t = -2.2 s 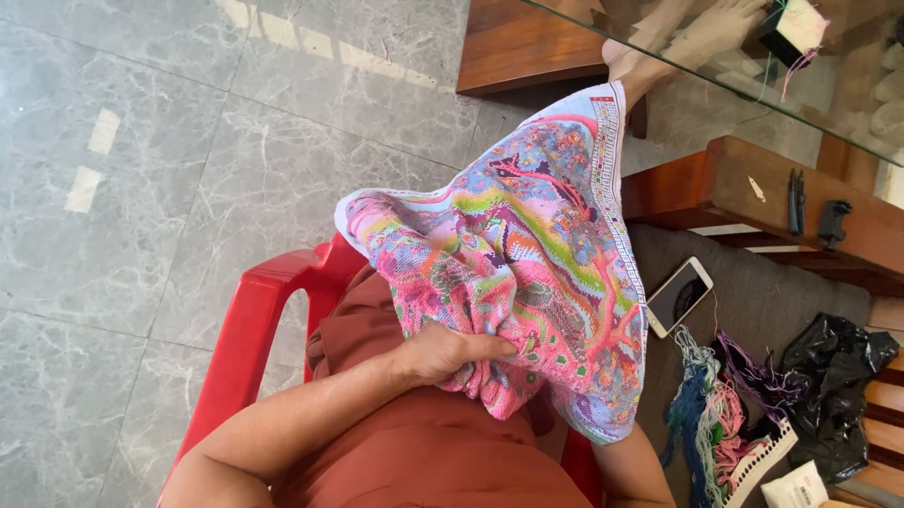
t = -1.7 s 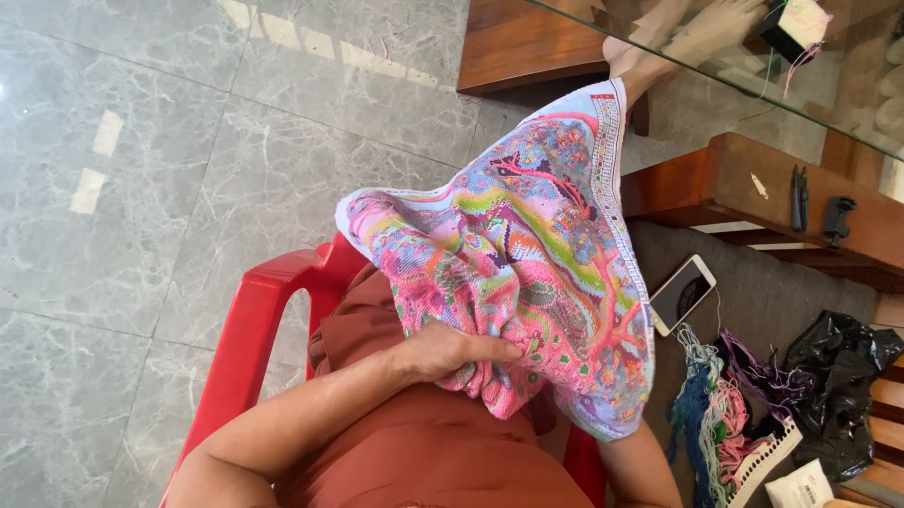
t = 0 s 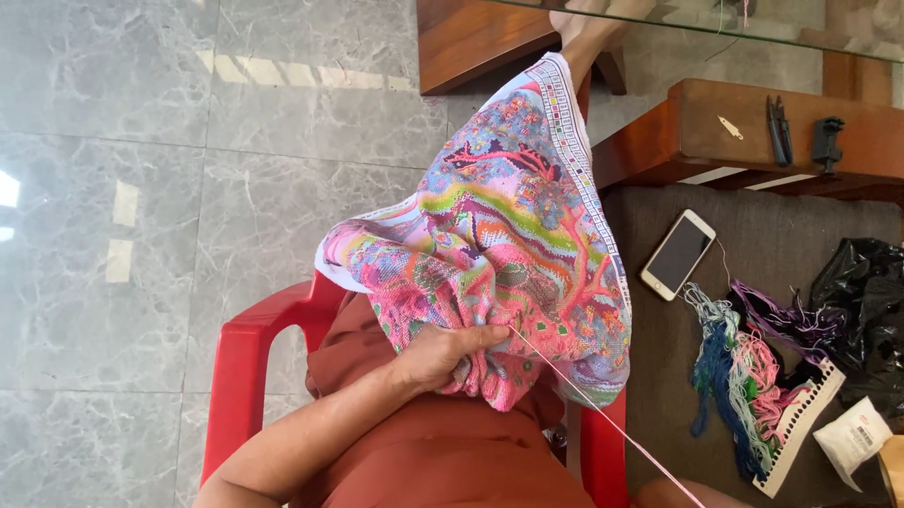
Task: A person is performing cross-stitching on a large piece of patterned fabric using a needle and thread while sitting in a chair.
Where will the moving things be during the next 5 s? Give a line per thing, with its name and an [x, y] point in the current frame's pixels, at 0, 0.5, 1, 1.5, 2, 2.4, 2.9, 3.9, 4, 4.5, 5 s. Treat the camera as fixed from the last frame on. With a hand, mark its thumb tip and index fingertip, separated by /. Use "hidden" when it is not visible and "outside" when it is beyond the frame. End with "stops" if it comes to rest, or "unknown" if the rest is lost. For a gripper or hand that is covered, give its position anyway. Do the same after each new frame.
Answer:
needle with pink thread: hidden [530, 360] [510, 336] [511, 333] [511, 334] [511, 333] [508, 335] [519, 342] [519, 341] [497, 334] [499, 332]
left hand: [497, 344]/[504, 326] [503, 344]/[513, 347] [502, 345]/[506, 338] [508, 344]/[515, 332] [481, 347]/[509, 341] [498, 335]/[497, 339] [494, 339]/[495, 336] [507, 350]/[515, 338] [508, 350]/[517, 335] [489, 370]/[505, 355] [510, 354]/[508, 345]

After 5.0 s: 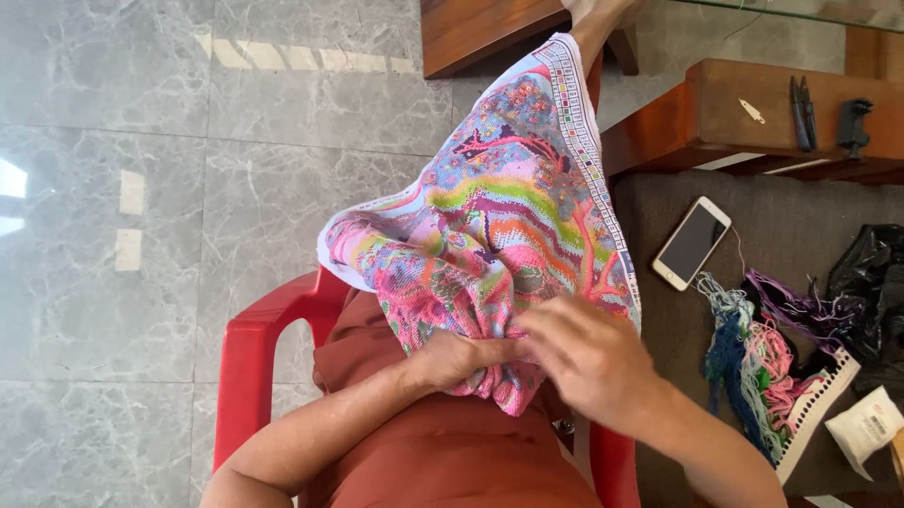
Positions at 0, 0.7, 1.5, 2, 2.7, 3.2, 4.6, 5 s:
needle with pink thread: [513, 329] [541, 315] [544, 332] [540, 326] [539, 327] [543, 328] [534, 328] [528, 324]
left hand: [523, 350]/[521, 340] [518, 355]/[527, 336] [531, 336]/[522, 340] [532, 337]/[530, 332] [533, 337]/[532, 335] [533, 335]/[545, 325] [517, 328]/[520, 325] [517, 324]/[524, 325]
right hand: [525, 334]/[527, 328] [569, 278]/[557, 279] [557, 345]/[551, 332] [557, 338]/[549, 324] [561, 336]/[549, 326] [559, 338]/[552, 327] [540, 338]/[541, 331] [533, 336]/[538, 331]

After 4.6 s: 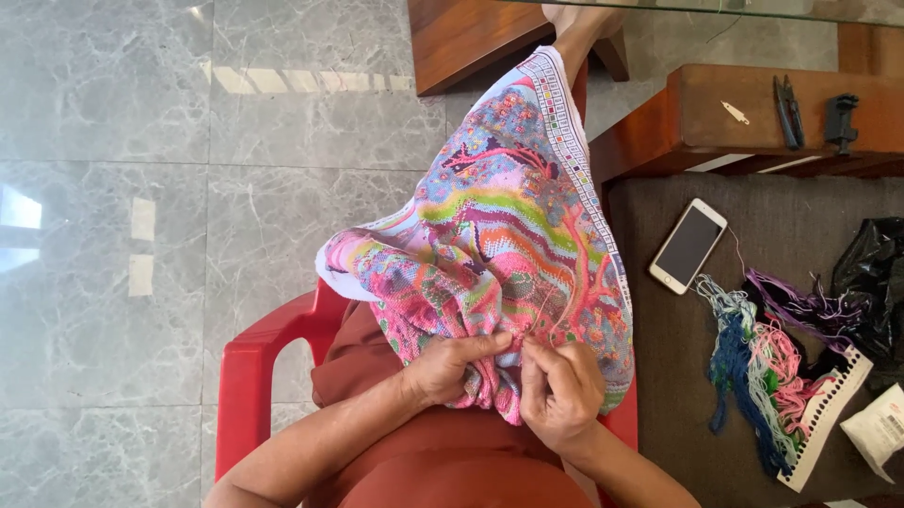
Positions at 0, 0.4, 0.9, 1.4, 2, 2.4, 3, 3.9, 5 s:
needle with pink thread: [521, 337] [516, 334] [514, 335] [515, 338] [523, 349] [505, 341] [593, 177] [525, 335] [522, 336]
left hand: [507, 338]/[512, 335] [507, 334]/[516, 334] [506, 337]/[512, 336] [507, 341]/[509, 336] [517, 351]/[522, 347] [516, 357]/[527, 345] [520, 359]/[516, 353] [515, 344]/[514, 337] [520, 345]/[526, 335]
right hand: [527, 347]/[528, 340] [522, 345]/[526, 340] [519, 346]/[523, 341] [524, 348]/[525, 343] [533, 346]/[537, 355] [510, 342]/[517, 332] [678, 132]/[684, 129] [539, 345]/[531, 331] [547, 339]/[533, 339]

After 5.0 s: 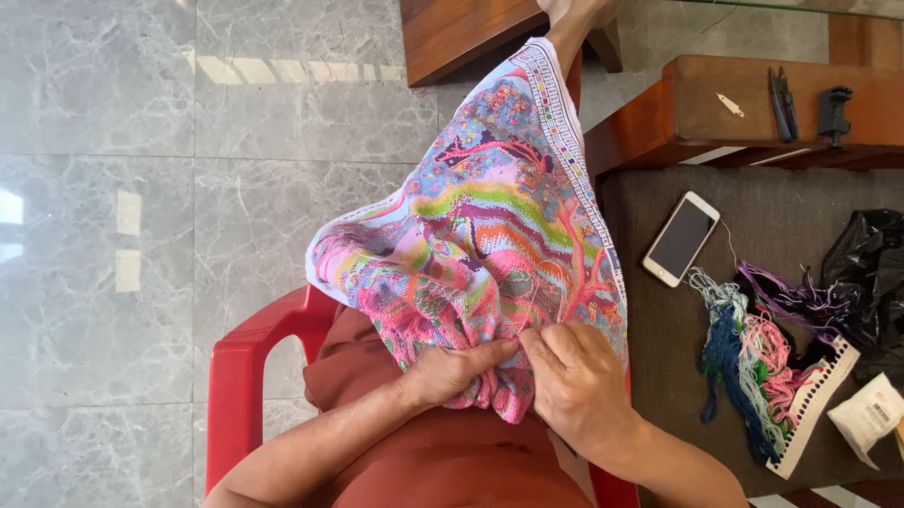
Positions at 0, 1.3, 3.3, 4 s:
needle with pink thread: [517, 333] [514, 335] [780, 429] [524, 336]
left hand: [515, 342]/[521, 332] [502, 345]/[496, 333] [508, 360]/[523, 340] [513, 358]/[517, 344]
right hand: [542, 337]/[528, 336] [527, 334]/[510, 336] outside/[722, 473] [539, 343]/[528, 333]

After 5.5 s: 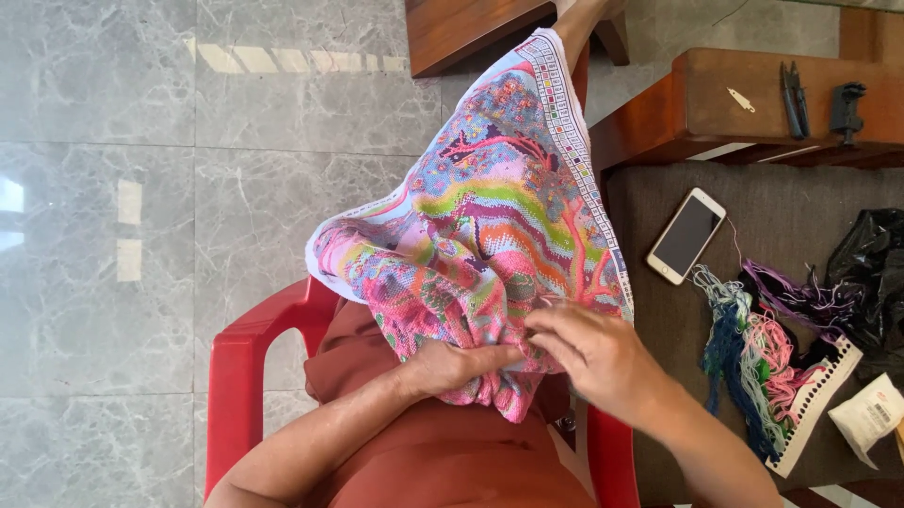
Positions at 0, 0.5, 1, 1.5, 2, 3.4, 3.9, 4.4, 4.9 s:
needle with pink thread: [525, 330] [502, 337] [839, 291] [526, 333] [522, 334] [524, 335] [524, 338] [530, 333] [527, 345]
left hand: [478, 348]/[515, 353] [465, 339]/[505, 344] [516, 353]/[509, 343] [510, 342]/[509, 334] [509, 345]/[497, 340] [501, 339]/[505, 330] [505, 343]/[503, 338] [514, 352]/[511, 341] [496, 365]/[515, 354]
right hand: [537, 338]/[527, 329] [509, 344]/[507, 343] outside [541, 344]/[534, 333] [539, 341]/[532, 331] [535, 341]/[528, 333] [535, 339]/[526, 342] [542, 338]/[534, 331] [527, 348]/[537, 333]

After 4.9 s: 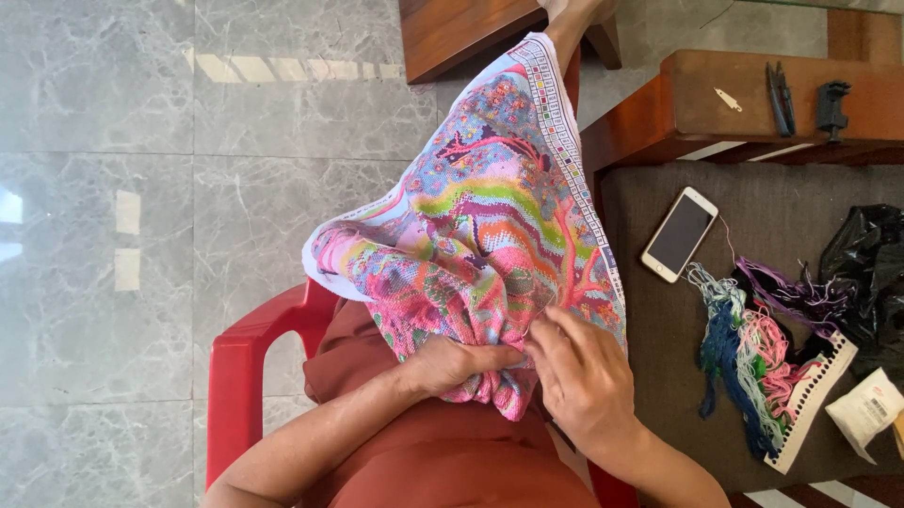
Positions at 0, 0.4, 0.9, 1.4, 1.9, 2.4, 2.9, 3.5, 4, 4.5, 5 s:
needle with pink thread: [525, 341] [508, 355] [612, 444] [569, 367] [517, 353] [522, 331] stops
left hand: [496, 363]/[515, 352] [518, 359]/[511, 357] [487, 369]/[497, 350] [516, 356]/[520, 342] [519, 351]/[527, 341] [518, 354]/[518, 344] [518, 350]/[512, 343] [521, 347]/[527, 330] [521, 347]/[523, 332] [480, 366]/[504, 338] [504, 337]/[501, 331]
right hand: [526, 344]/[535, 329] [519, 352]/[516, 358] [616, 433]/[605, 400] [589, 364]/[577, 358] [532, 362]/[525, 349] [529, 330]/[530, 327] [544, 344]/[533, 331] [542, 343]/[533, 328] [545, 333]/[532, 331] [536, 343]/[531, 334] [533, 345]/[528, 336]

